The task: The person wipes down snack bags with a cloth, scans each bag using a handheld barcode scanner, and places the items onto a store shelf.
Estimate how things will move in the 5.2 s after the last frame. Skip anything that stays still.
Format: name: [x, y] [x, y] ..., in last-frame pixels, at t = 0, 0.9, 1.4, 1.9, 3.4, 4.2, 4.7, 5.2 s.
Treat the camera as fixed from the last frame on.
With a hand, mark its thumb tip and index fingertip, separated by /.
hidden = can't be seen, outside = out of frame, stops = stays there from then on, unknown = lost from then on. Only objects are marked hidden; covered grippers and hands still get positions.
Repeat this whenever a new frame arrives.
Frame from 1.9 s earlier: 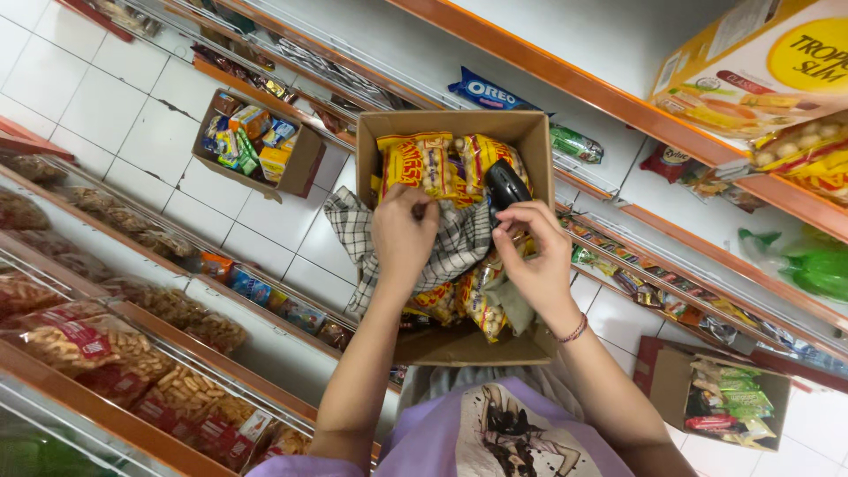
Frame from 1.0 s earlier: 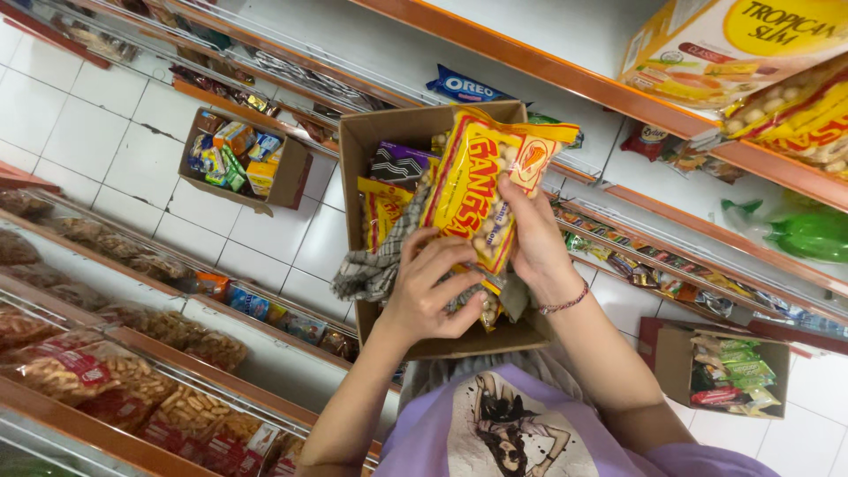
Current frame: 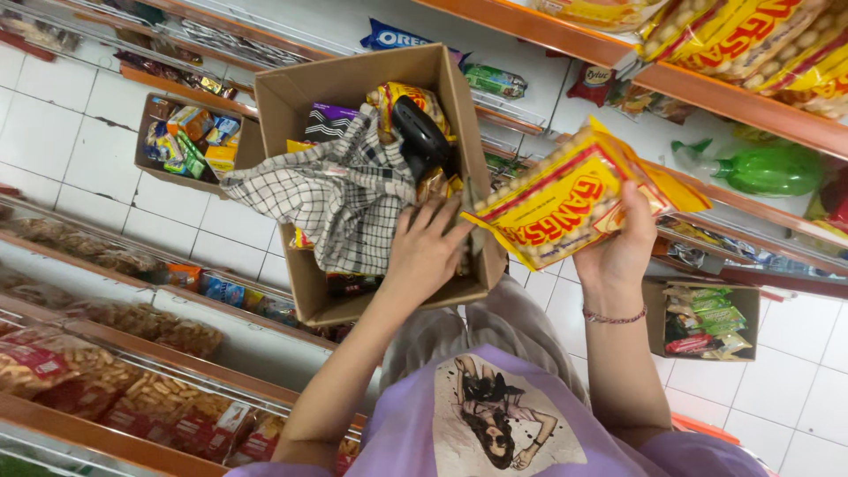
yellow Gangsar peanut bag: [572, 199] [614, 232] [656, 231] [683, 199] [641, 230] [600, 196] [580, 140] [502, 175]
olive green cloth: [491, 230] [570, 178] [613, 184] [623, 273] [623, 242] [609, 255] [465, 204] [446, 256]
black and white checkered cloth: [334, 196] [334, 196] [334, 196] [334, 196] [334, 196] [334, 196] [334, 196] [358, 179]
left hand: [457, 248]/[472, 215] [625, 238]/[595, 188] [681, 239]/[650, 190] [629, 294]/[656, 284] [691, 302]/[657, 264] [613, 291]/[637, 270] [479, 243]/[469, 211] [383, 209]/[370, 165]
right hand: [630, 183]/[614, 148] [663, 215]/[620, 196] [708, 208]/[641, 194] [806, 162]/[731, 135] [684, 194]/[632, 180] [675, 137]/[607, 139] [691, 72]/[611, 52] [581, 118]/[516, 107]

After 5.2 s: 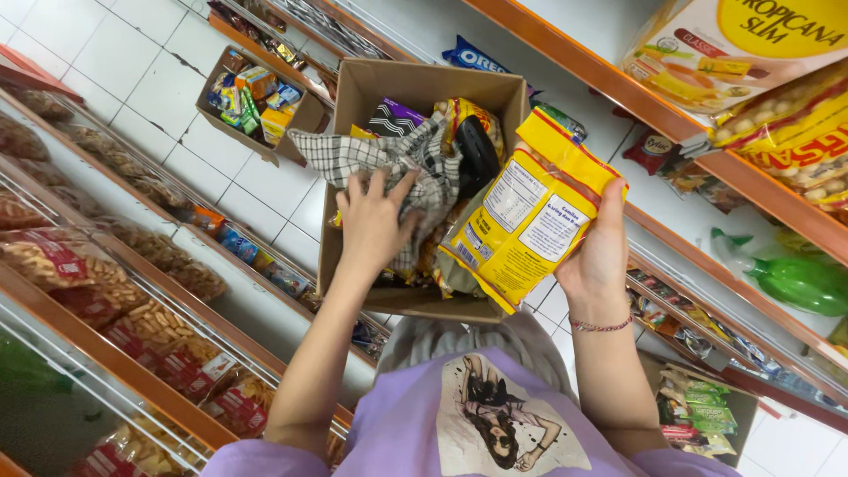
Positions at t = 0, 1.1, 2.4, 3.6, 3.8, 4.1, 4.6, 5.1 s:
yellow Gangsar peanut bag: [533, 212] [495, 179] [514, 198] [521, 173] [523, 179] [524, 154] [602, 175] [538, 184]
black and white checkered cloth: [395, 179] [488, 246] [419, 240] [509, 248] [500, 227] [514, 223] [402, 167] [380, 181]
left hand: [411, 213]/[411, 169] [478, 297]/[495, 265] [461, 299]/[434, 246] [497, 296]/[524, 263] [492, 288]/[500, 230] [517, 303]/[535, 246] [417, 227]/[407, 159] [541, 278]/[511, 177]
right hand: [622, 179]/[564, 154] [533, 188]/[498, 168] [564, 185]/[557, 135] [581, 185]/[526, 169] [559, 194]/[516, 175] [628, 190]/[561, 160] [718, 172]/[661, 121] [586, 255]/[605, 146]

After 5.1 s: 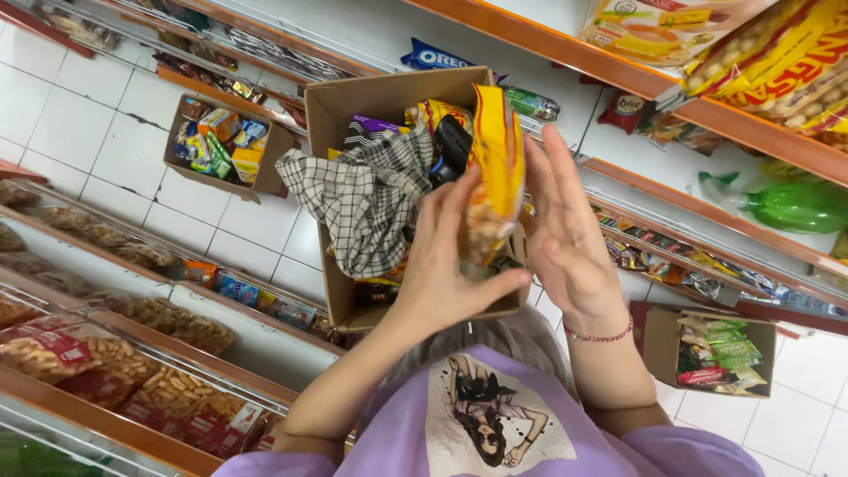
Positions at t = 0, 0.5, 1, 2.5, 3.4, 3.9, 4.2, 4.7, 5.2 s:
yellow Gangsar peanut bag: [493, 179] [481, 181] [539, 158] [558, 156] [723, 222] outside outside outside outside
black handheld barcode scanner: [452, 148] [443, 157] [436, 162] [432, 182] [413, 216] stops
left hand: [518, 269]/[465, 178] [443, 197]/[433, 156] [438, 201]/[410, 159] [441, 219]/[404, 183] [675, 284]/[693, 197] outside outside outside outside
right hand: [547, 245]/[547, 130] [500, 230]/[500, 178] [536, 203]/[545, 167] [541, 198]/[581, 160] [727, 276]/[758, 217] outside outside outside outside

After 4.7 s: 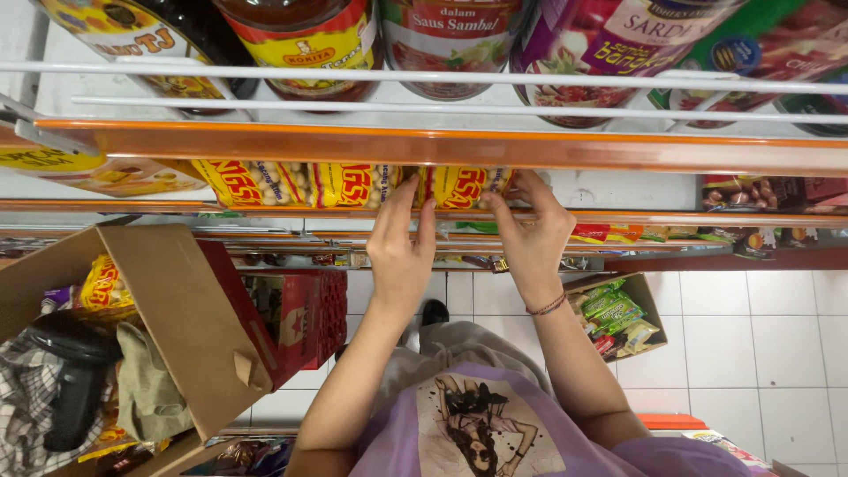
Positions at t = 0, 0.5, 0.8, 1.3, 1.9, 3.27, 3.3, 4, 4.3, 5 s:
yellow Gangsar peanut bag: [466, 186] [465, 186] [466, 189] [441, 186] [443, 180] hidden hidden hidden hidden hidden
yellow Gangsar peanut bag: [106, 286] [106, 286] [106, 286] [106, 286] [106, 286] [94, 273] [93, 272] [43, 292] [48, 320] [189, 305]
olive green cloth: [148, 387] [148, 387] [148, 387] [148, 387] [148, 387] [148, 387] [148, 387] [148, 387] [148, 387] [128, 338]
left hand: [427, 202]/[413, 179] [436, 202]/[416, 174] [437, 197]/[422, 169] [416, 195]/[401, 172] [408, 209]/[404, 192] [105, 281]/[96, 283] [105, 281]/[98, 283] outside outside [55, 370]/[43, 339]
right hand: [490, 193]/[515, 164] [489, 195]/[516, 171] [492, 193]/[515, 172] [470, 185]/[487, 175] [469, 197]/[487, 170] [88, 312]/[75, 295] [89, 312]/[78, 296] [113, 254]/[104, 276] [69, 313]/[94, 272] [176, 297]/[187, 265]

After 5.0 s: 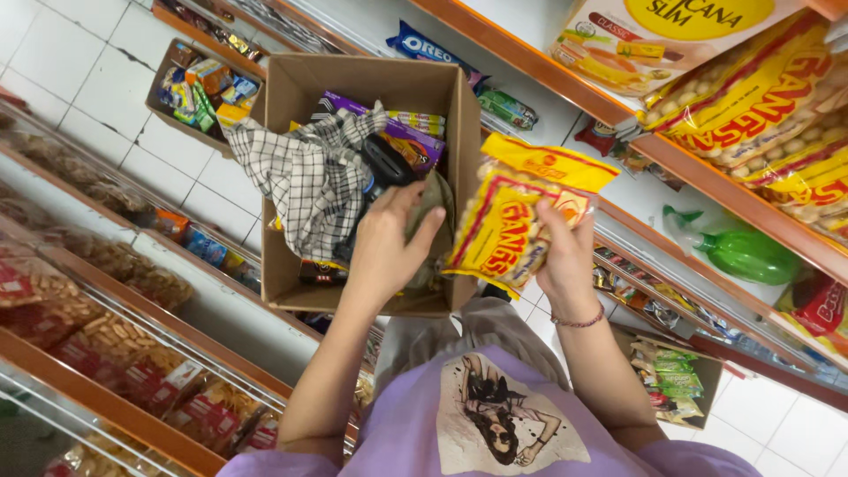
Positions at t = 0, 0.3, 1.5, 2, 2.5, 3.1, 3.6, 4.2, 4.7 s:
yellow Gangsar peanut bag: [523, 216] [548, 226] [550, 275] [577, 262] [615, 218] [581, 205] [535, 202] [511, 175] [509, 179]
olive green cloth: [429, 212] [428, 221] [508, 213] [538, 195] [522, 288] [444, 227] [475, 273] [514, 207] [488, 212]
left hand: [440, 220]/[426, 185] [455, 272]/[435, 226] [531, 262]/[525, 211] [561, 255]/[562, 207] [547, 310]/[567, 303] [513, 275]/[472, 213] [469, 315]/[507, 295] [531, 247]/[563, 200] [500, 250]/[534, 220]
right hand: [544, 208]/[557, 183] [597, 199]/[581, 179] [572, 260]/[537, 245] [604, 232]/[558, 206] [718, 198]/[655, 159] [628, 202]/[613, 154] [586, 176]/[550, 157] [555, 217]/[531, 186] [564, 185]/[510, 170]

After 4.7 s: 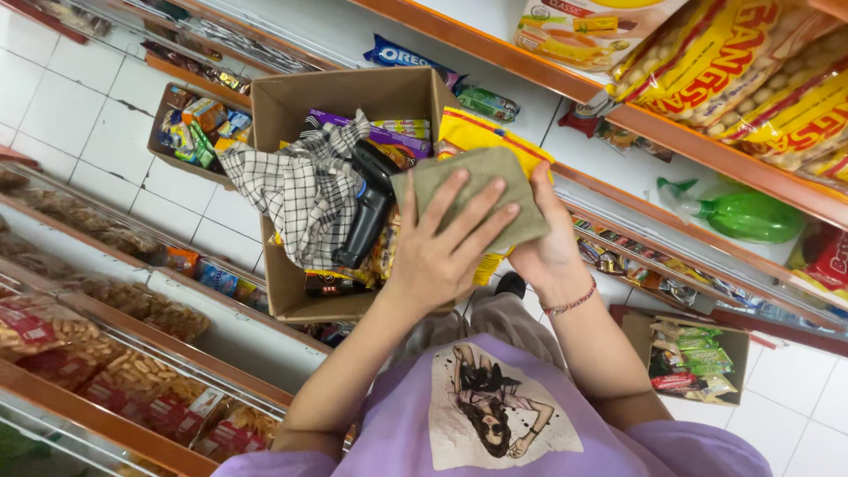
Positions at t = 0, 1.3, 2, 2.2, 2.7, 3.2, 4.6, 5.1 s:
yellow Gangsar peanut bag: [488, 166] [463, 180] [438, 186] [453, 184] [481, 143] [447, 178] [456, 146] [467, 147]
olive green cloth: [474, 201] [384, 255] stops
black and white checkered cloth: [302, 188] [329, 170] [395, 187] [390, 172] [347, 212] [370, 224] [405, 229] [302, 159]
left hand: [487, 238]/[516, 204] [329, 205]/[316, 174] [410, 245]/[394, 193] [422, 232]/[414, 181] [354, 241]/[326, 206] [416, 272]/[370, 223] [410, 286]/[429, 255] [350, 201]/[319, 153]
right hand: [546, 167]/[492, 158] [510, 142]/[478, 131] [476, 162]/[438, 157] [467, 163]/[435, 159] [576, 113]/[512, 76] [474, 171]/[472, 113] [513, 121]/[473, 119] [540, 100]/[488, 75]

